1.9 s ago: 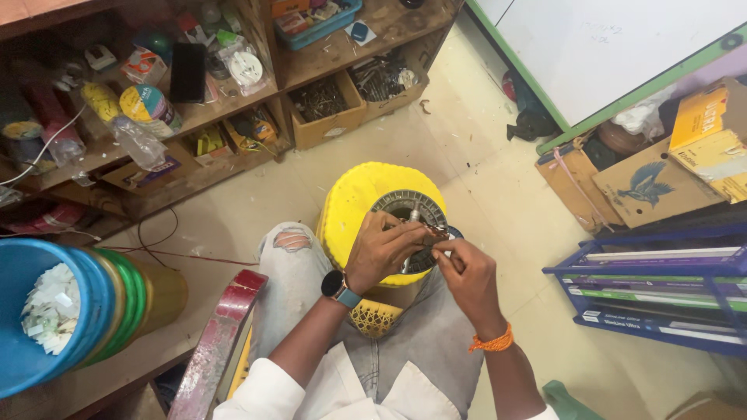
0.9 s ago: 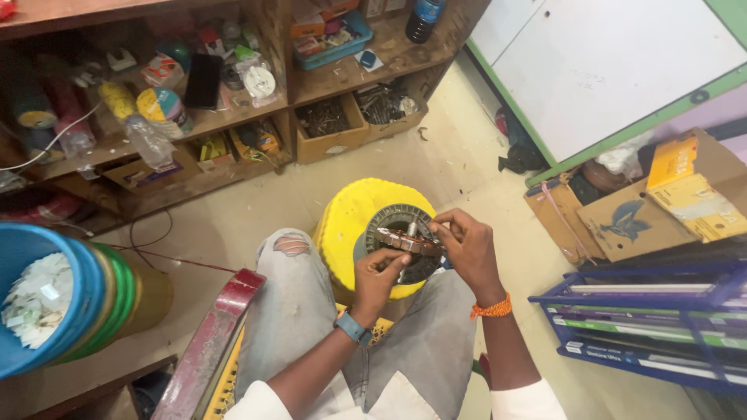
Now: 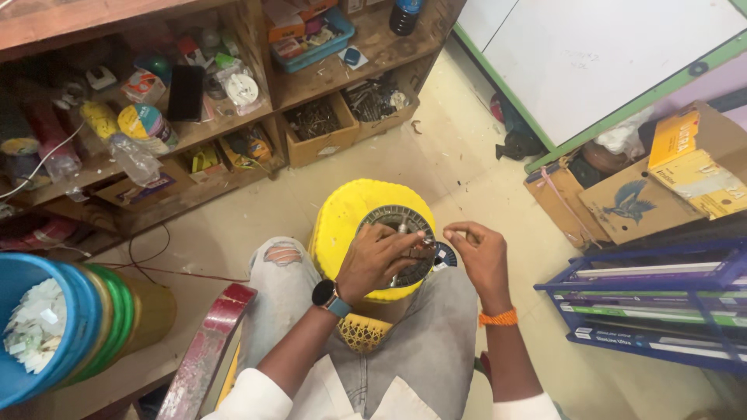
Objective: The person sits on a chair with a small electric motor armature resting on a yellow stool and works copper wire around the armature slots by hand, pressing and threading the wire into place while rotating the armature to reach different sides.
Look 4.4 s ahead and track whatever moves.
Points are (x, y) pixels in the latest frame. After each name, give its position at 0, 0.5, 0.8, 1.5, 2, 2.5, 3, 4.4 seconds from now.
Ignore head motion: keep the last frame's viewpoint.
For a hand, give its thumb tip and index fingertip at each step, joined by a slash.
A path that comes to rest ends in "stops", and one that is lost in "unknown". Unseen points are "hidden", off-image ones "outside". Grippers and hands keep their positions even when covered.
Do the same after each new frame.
thin copper wire: (441, 234) (431, 272) (411, 280) (405, 237) (428, 236) (422, 262) (410, 291) (428, 242)
left hand: (411, 262)/(419, 231) (409, 264)/(414, 247) (407, 267)/(416, 247) (400, 261)/(393, 267) (411, 266)/(410, 241) (407, 263)/(416, 246) (406, 278)/(409, 268) (412, 266)/(416, 235)
right hand: (448, 234)/(448, 231) (436, 279)/(435, 274) (414, 283)/(415, 277) (411, 237)/(412, 231) (432, 236)/(432, 234) (425, 267)/(427, 262) (414, 293)/(417, 288) (433, 243)/(435, 241)

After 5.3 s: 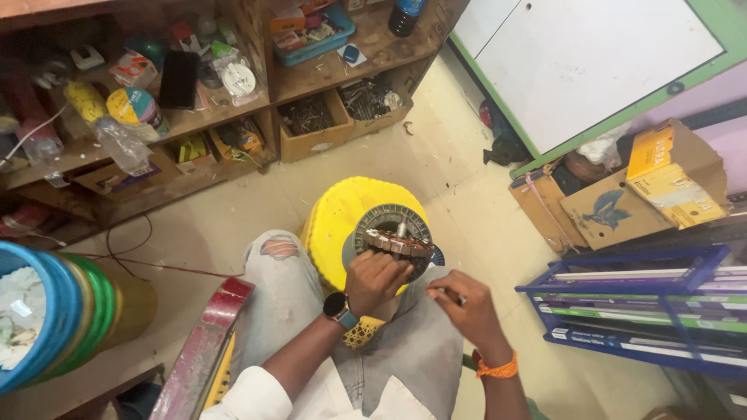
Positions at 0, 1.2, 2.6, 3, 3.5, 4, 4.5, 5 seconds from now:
thin copper wire: (427, 289) (420, 232) (410, 242) (404, 226) (431, 249) (410, 271) (418, 273) (410, 228)
left hand: (410, 269)/(404, 265) (407, 264)/(408, 240) (398, 262)/(391, 264) (399, 260)/(393, 262) (407, 264)/(417, 233) (405, 264)/(417, 250) (406, 273)/(399, 269) (401, 261)/(394, 257)
right hand: (426, 292)/(429, 288) (423, 232)/(424, 231) (420, 246)/(423, 241) (409, 227)/(411, 225) (434, 253)/(434, 254) (413, 272)/(417, 269) (419, 276)/(422, 272) (413, 231)/(412, 231)

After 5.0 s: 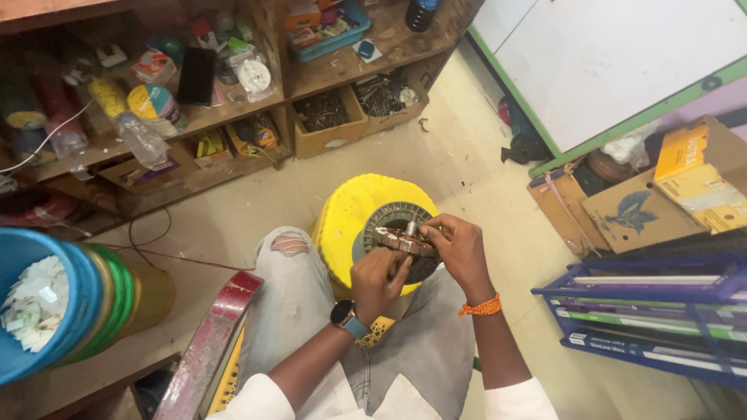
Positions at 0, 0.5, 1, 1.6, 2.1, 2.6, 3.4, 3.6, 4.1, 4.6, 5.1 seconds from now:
thin copper wire: (420, 226) (429, 255) (419, 272) (414, 239) (431, 240) (425, 259) (422, 257) (417, 273) (415, 260) (419, 228) (430, 258)
left hand: (411, 259)/(404, 256) (416, 265)/(425, 229) (411, 268)/(426, 256) (406, 261)/(399, 264) (410, 264)/(413, 250) (412, 262)/(422, 247) (405, 258)/(398, 260) (413, 273)/(413, 260) (413, 269)/(415, 263) (408, 258)/(406, 257) (415, 265)/(426, 236)
right hand: (424, 230)/(423, 229) (434, 257)/(436, 255) (418, 272)/(424, 271) (420, 243)/(421, 236) (435, 239)/(435, 238) (428, 264)/(431, 260) (428, 262)/(431, 259) (421, 274)/(424, 269) (421, 257)/(425, 255) (423, 227)/(425, 229) (435, 260)/(436, 258)

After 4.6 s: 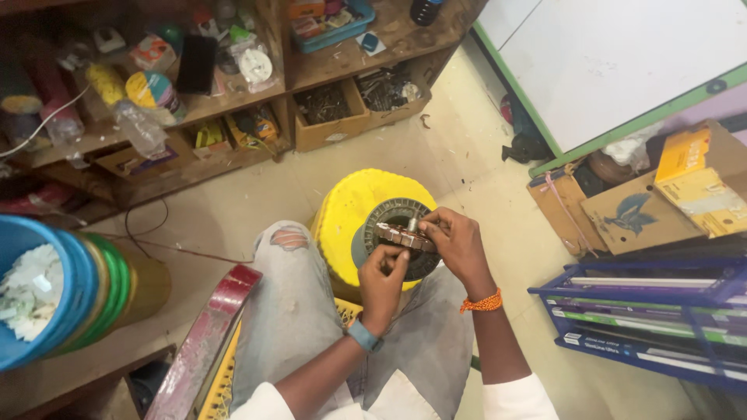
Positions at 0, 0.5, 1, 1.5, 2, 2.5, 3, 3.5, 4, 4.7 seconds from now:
thin copper wire: (420, 224) (431, 255) (438, 258) (424, 265) (423, 286) (423, 252) (425, 224) (430, 254) (418, 275) (415, 225)
left hand: (408, 254)/(406, 253) (416, 261)/(427, 232) (418, 260)/(429, 239) (416, 259)/(427, 238) (411, 269)/(425, 262) (409, 258)/(404, 257) (403, 251)/(397, 252) (418, 259)/(429, 241) (414, 270)/(428, 262) (409, 252)/(402, 254)
right hand: (424, 224)/(426, 225) (436, 257)/(437, 255) (440, 262)/(439, 263) (426, 268)/(430, 268) (427, 289)/(428, 282) (431, 255)/(432, 249) (428, 226)/(429, 225) (433, 257)/(435, 255) (419, 275)/(423, 271) (420, 225)/(423, 223)

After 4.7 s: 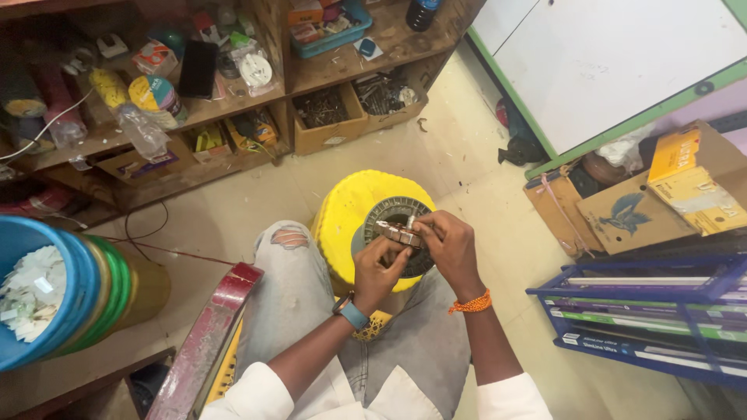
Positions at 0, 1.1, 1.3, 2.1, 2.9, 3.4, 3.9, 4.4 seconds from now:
thin copper wire: (413, 224) (428, 251) (426, 252) (431, 251) (416, 263) (409, 263) (398, 264) (394, 269)
left hand: (407, 250)/(400, 252) (408, 257)/(425, 229) (409, 257)/(428, 223) (410, 257)/(426, 233) (402, 258)/(419, 235) (390, 257)/(404, 224) (386, 260)/(401, 234) (409, 264)/(425, 240)
right hand: (418, 223)/(421, 222) (433, 254)/(434, 254) (431, 255)/(432, 254) (434, 255)/(430, 258) (417, 267)/(420, 263) (411, 269)/(414, 261) (400, 273)/(403, 269) (394, 282)/(393, 280)

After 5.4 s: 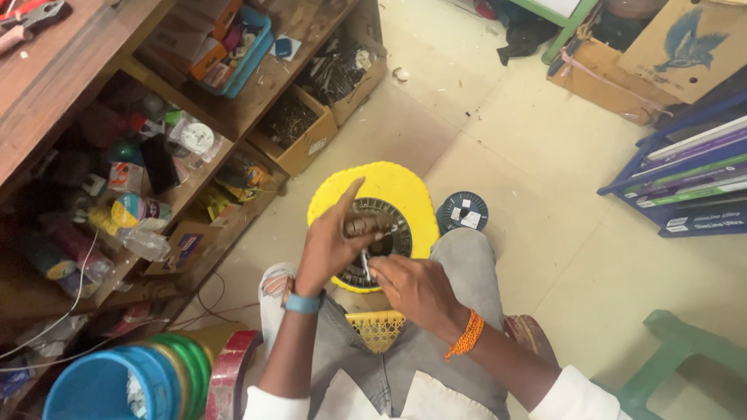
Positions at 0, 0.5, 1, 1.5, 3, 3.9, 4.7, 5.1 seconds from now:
thin copper wire: (369, 264) (368, 250) (372, 252) (373, 252) (407, 242) (401, 273) (398, 289) (375, 220)
left hand: (377, 238)/(361, 182) (367, 217)/(364, 170) (365, 216)/(368, 187) (366, 217)/(363, 196) (370, 239)/(366, 216) (383, 259)/(383, 232) (395, 274)/(388, 267) (391, 244)/(392, 247)
right hand: (374, 275)/(372, 265) (374, 261)/(370, 252) (378, 262)/(375, 254) (381, 262)/(376, 255) (411, 260)/(411, 243) (413, 276)/(403, 271) (405, 289)/(399, 281) (374, 220)/(377, 216)

